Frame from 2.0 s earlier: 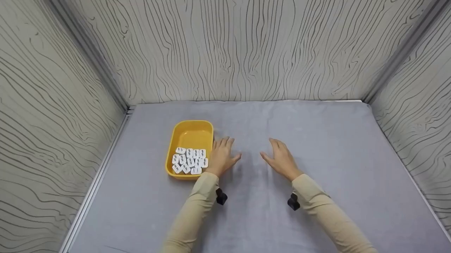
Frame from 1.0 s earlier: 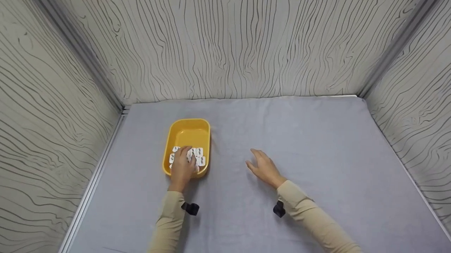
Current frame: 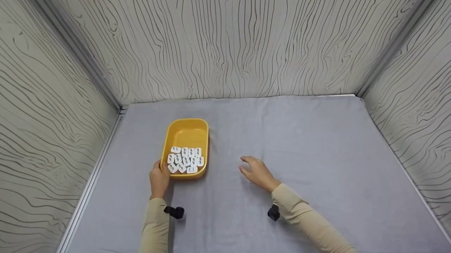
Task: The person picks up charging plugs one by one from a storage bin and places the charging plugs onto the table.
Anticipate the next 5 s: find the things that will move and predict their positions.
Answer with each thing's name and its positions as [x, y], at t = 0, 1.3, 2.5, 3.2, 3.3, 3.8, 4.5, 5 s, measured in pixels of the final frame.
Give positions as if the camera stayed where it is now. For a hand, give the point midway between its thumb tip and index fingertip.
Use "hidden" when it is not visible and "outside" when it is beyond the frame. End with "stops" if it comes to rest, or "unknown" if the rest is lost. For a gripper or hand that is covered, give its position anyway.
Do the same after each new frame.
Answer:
yellow plastic storage bin: [185, 148] [197, 146] stops
left hand: [169, 167] [182, 169] stops
right hand: [245, 169] [240, 166] [220, 161] [213, 157] stops

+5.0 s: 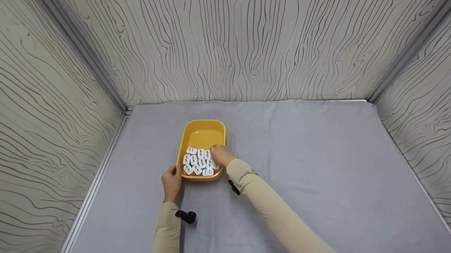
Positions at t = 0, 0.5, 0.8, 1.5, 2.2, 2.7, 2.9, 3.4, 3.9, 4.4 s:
white charging plug: hidden [212, 156] [212, 155] [216, 153] [218, 152] [221, 150] [222, 149] [229, 143] [235, 141] [235, 143]
right hand: [220, 161] [220, 161] [218, 160] [222, 159] [227, 158] [230, 156] [230, 156] [237, 151] [241, 151] [241, 153]

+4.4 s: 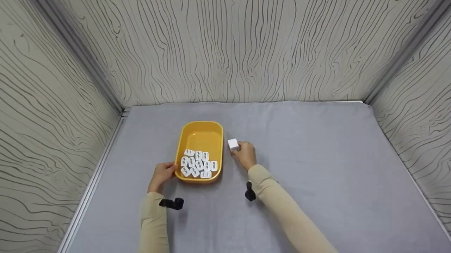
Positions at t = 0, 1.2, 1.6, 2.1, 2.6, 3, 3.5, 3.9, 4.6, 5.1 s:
right hand: [239, 155] [234, 160] [234, 161] [232, 158] [224, 161] [217, 169] [216, 172] stops

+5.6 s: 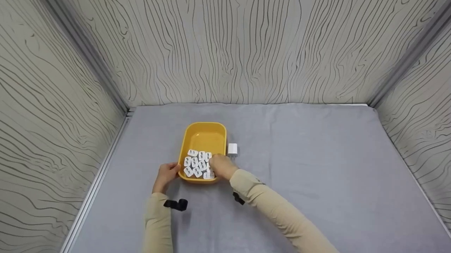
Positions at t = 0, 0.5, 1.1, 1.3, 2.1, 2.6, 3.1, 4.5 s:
white charging plug: hidden [214, 165] [217, 162] [218, 160] [221, 157] [226, 153] [233, 151] [245, 147]
right hand: [222, 174] [222, 171] [224, 169] [225, 169] [229, 167] [232, 164] [240, 163] [250, 159]

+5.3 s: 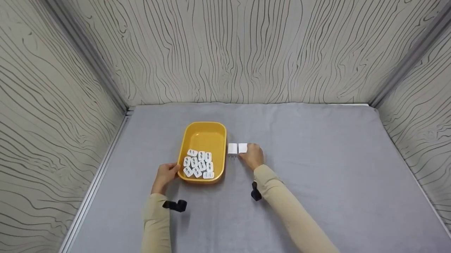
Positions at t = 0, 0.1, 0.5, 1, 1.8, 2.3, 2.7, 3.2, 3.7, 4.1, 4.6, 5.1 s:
right hand: [248, 159] [248, 159] [247, 159] [247, 160] [247, 160] [237, 162] [230, 165] [221, 169] [216, 174] stops

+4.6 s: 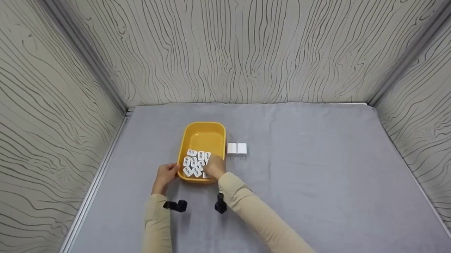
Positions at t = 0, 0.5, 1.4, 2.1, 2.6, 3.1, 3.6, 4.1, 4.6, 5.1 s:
white charging plug: [206, 166] [207, 165] [206, 164] [207, 161] [208, 160] [213, 157] [219, 151] [228, 147] [236, 146] [246, 148]
right hand: [213, 172] [214, 172] [214, 172] [214, 171] [215, 172] [216, 168] [225, 158] [232, 156] [240, 154] [251, 155]

